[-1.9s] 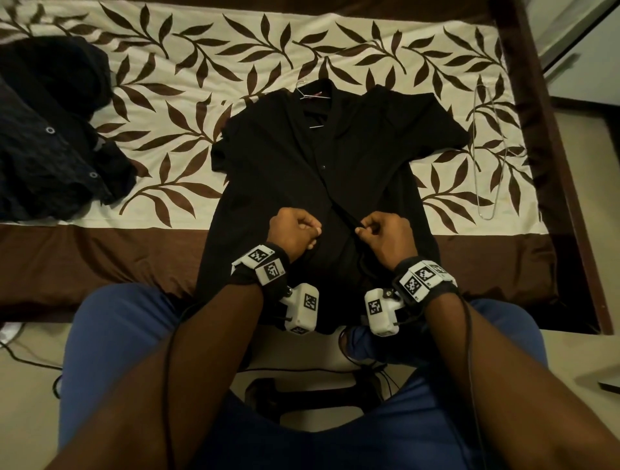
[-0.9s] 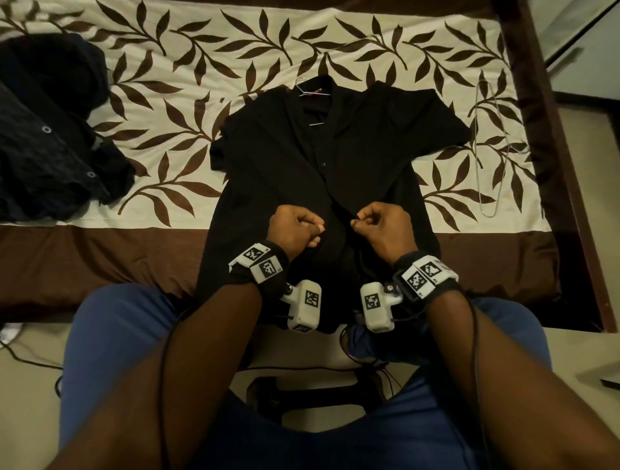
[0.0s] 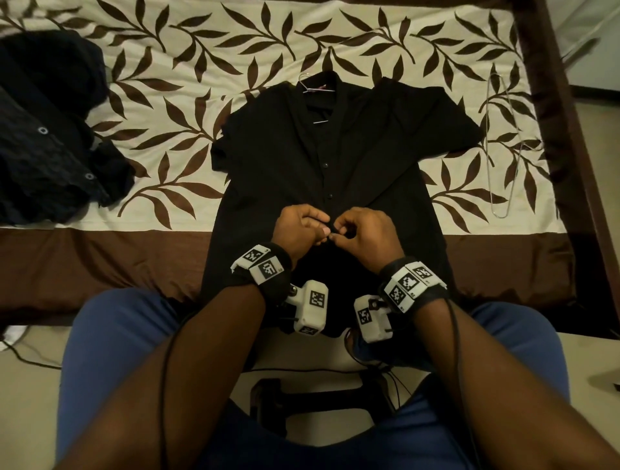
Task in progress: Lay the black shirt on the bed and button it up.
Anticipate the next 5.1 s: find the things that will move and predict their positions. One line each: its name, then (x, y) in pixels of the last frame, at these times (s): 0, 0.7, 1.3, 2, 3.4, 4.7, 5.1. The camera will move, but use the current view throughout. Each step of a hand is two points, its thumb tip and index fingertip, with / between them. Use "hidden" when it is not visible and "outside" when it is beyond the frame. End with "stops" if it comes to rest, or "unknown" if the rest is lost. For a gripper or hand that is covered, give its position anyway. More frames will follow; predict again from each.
black short-sleeved shirt: (327, 198) (328, 197) (329, 195) (326, 200) (327, 150) (327, 189) (325, 187)
wire hanger: (318, 89) (318, 89) (318, 89) (316, 80) outside (340, 42) (340, 42)
left hand: (326, 231)/(327, 221) (331, 228)/(328, 225) (330, 230)/(326, 215) (225, 128)/(225, 115) (145, 99)/(135, 74) (280, 289)/(272, 279) (288, 298)/(287, 288)
right hand: (331, 238)/(336, 232) (335, 239)/(340, 234) (343, 227)/(338, 229) (340, 82)/(334, 77) outside (366, 280)/(378, 272) (377, 290)/(375, 272)

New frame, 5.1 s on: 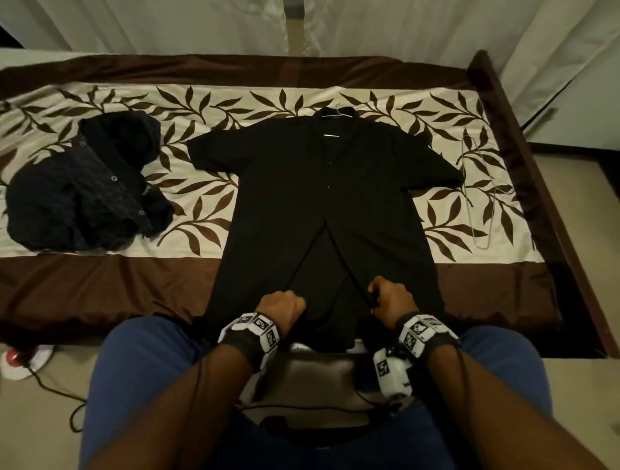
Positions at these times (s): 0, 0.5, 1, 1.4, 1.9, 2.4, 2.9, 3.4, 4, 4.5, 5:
left hand: (296, 315)/(295, 308) (277, 313)/(278, 281) (257, 300)/(254, 296) (225, 261)/(225, 255) (253, 282)/(246, 263) (238, 274)/(237, 271) (302, 289)/(301, 288) (322, 248)/(324, 242) (321, 242)/(327, 242) stops
right hand: (375, 309)/(373, 293) (391, 289)/(385, 282) (403, 285)/(394, 277) (405, 281)/(396, 271) (392, 283)/(385, 278) (388, 278)/(386, 277) (373, 295)/(369, 289) (331, 247)/(344, 239) (347, 240)/(345, 229) (343, 238)/(343, 234) (337, 245)/(340, 228)

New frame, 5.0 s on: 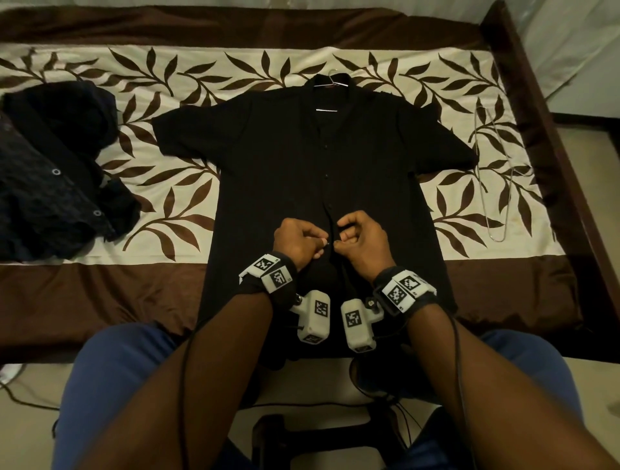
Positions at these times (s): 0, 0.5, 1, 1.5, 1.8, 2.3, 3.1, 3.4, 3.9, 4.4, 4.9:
left hand: (322, 241)/(326, 238) (324, 244)/(327, 239) (331, 237)/(329, 237) (325, 243)/(324, 239) (325, 244)/(323, 240) (328, 244)/(324, 237) (319, 246)/(315, 239) (323, 300)/(321, 287) (314, 287)/(319, 291) (321, 288)/(326, 286) (321, 290)/(329, 290)
right hand: (336, 245)/(339, 225) (331, 247)/(334, 225) (324, 248)/(333, 224) (335, 249)/(342, 220) (330, 249)/(334, 236) (333, 247)/(331, 240) (339, 257)/(333, 246) (340, 298)/(350, 282) (357, 287)/(357, 279) (347, 275)/(347, 273) (354, 289)/(353, 283)

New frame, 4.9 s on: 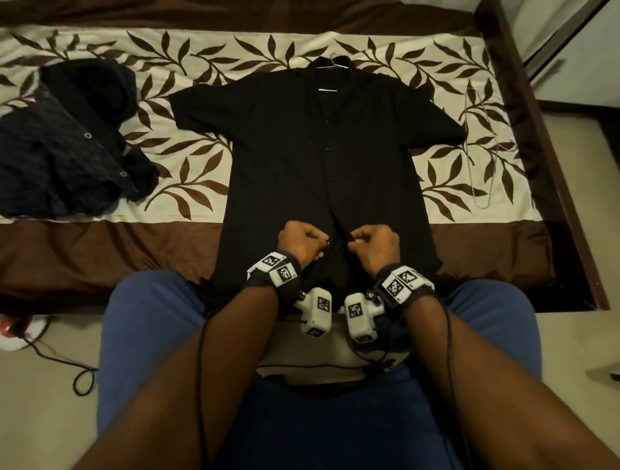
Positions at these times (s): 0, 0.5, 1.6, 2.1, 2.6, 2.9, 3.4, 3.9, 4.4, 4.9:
right hand: (350, 245)/(350, 239) (347, 238)/(345, 238) (348, 241)/(348, 242) (352, 250)/(352, 250) (350, 245)/(354, 247) (335, 246)/(336, 246) (331, 247)/(334, 245) stops

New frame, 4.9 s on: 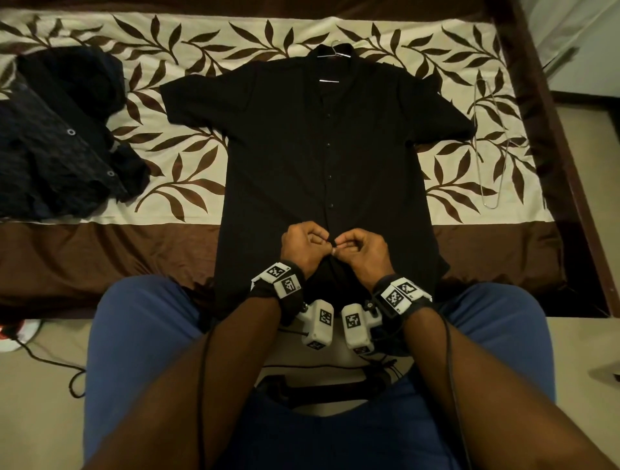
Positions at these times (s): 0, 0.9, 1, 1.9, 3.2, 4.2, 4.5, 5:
left hand: (329, 248)/(327, 237) (326, 269)/(314, 262) (325, 289)/(309, 269) (300, 272)/(296, 255) (341, 282)/(347, 278) (346, 272)/(347, 278) (348, 278)/(341, 274) (343, 279)/(343, 275)
right hand: (335, 252)/(337, 245) (331, 272)/(350, 267) (337, 276)/(349, 267) (368, 264)/(355, 259) (353, 281)/(353, 266) (348, 286)/(354, 269) (345, 288)/(354, 254) (351, 281)/(353, 270)

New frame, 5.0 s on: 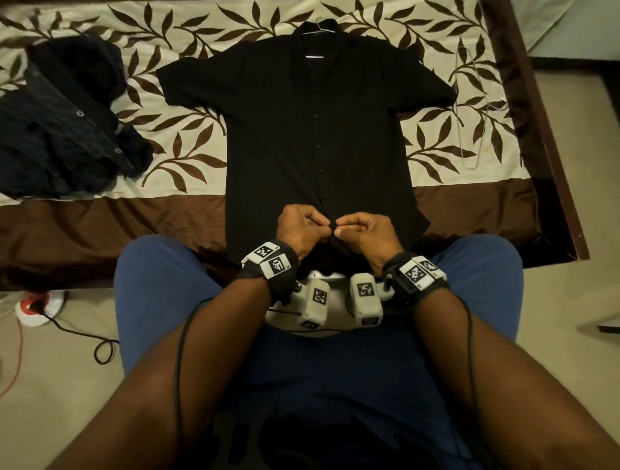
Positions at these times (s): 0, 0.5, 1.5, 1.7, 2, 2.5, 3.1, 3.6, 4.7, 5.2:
black short-sleeved shirt: (319, 147) (318, 146) (308, 124) (306, 118) (306, 122) (306, 98) (299, 105) (299, 105) (301, 111) (302, 111)
wire hanger: (318, 32) (318, 32) (318, 32) (315, 29) (316, 36) outside outside stops
left hand: (328, 232)/(328, 227) (324, 232)/(329, 221) (225, 99)/(212, 88) (216, 87)/(199, 72) (221, 81)/(203, 55) (193, 54)/(179, 48) (269, 139)/(269, 132) (300, 227)/(296, 206) (307, 216)/(296, 197) (316, 214)/(321, 205)
right hand: (336, 233)/(337, 224) (335, 232)/(335, 222) (337, 52)/(334, 46) (322, 34)/(320, 24) (312, 27)/(318, 20) outside (323, 72)/(320, 61) (312, 218)/(321, 201) (328, 191)/(329, 188) (321, 199)/(314, 191)

